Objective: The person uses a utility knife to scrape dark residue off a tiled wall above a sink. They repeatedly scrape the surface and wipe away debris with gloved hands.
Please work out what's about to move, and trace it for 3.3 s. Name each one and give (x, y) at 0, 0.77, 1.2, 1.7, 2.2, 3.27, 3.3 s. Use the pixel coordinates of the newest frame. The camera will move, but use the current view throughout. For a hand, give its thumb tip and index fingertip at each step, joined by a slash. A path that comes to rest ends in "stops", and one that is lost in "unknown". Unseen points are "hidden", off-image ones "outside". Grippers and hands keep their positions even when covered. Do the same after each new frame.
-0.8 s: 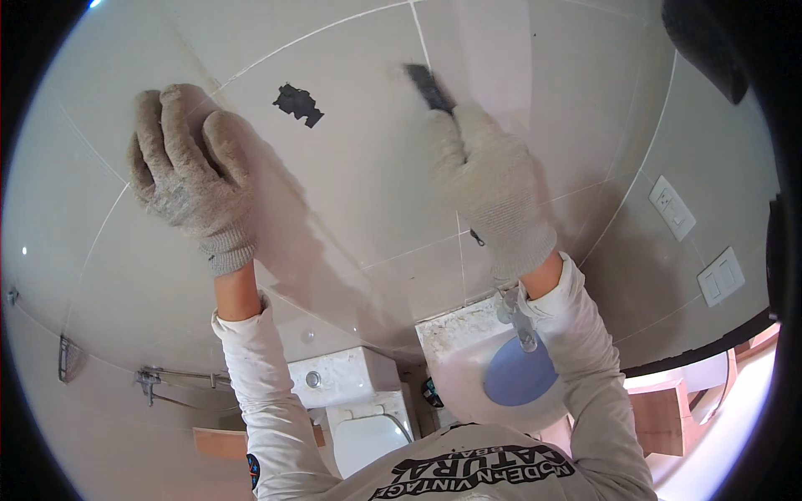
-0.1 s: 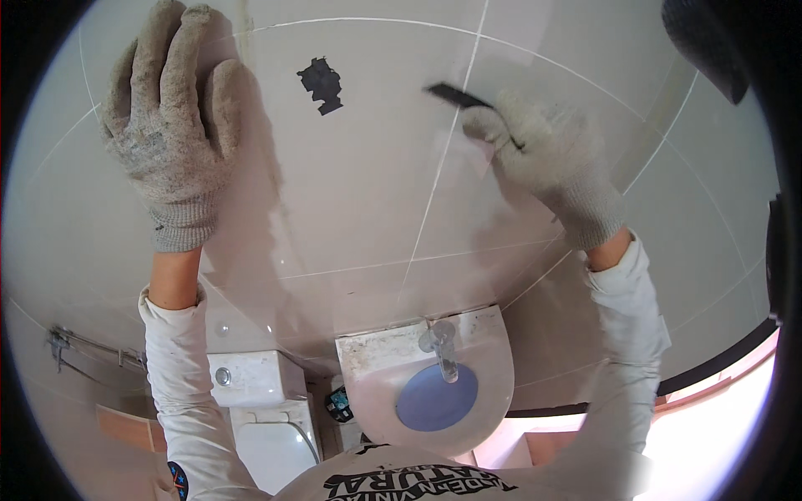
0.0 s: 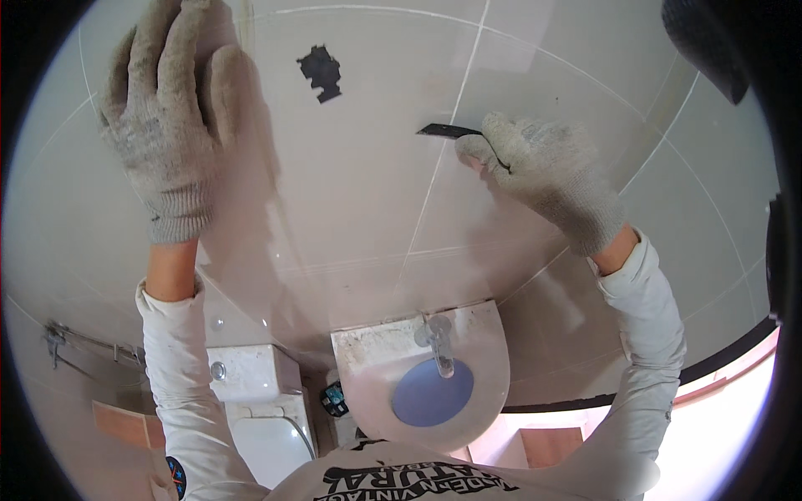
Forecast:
black utility knife: (474, 137) (493, 106) (496, 93) (498, 76) (480, 109) (416, 363) (413, 368)
left hand: (217, 59)/(200, 3) (218, 53)/outside (207, 53)/(193, 1) (209, 54)/(192, 6) (285, 97)/(288, 39) (395, 326)/(404, 319) (387, 326)/(397, 318)
right hand: (480, 135)/(495, 133) (486, 114)/(511, 121) (483, 112)/(503, 114) (476, 110)/(487, 103) (479, 123)/(474, 118) (418, 365)/(403, 357) (417, 372)/(399, 365)

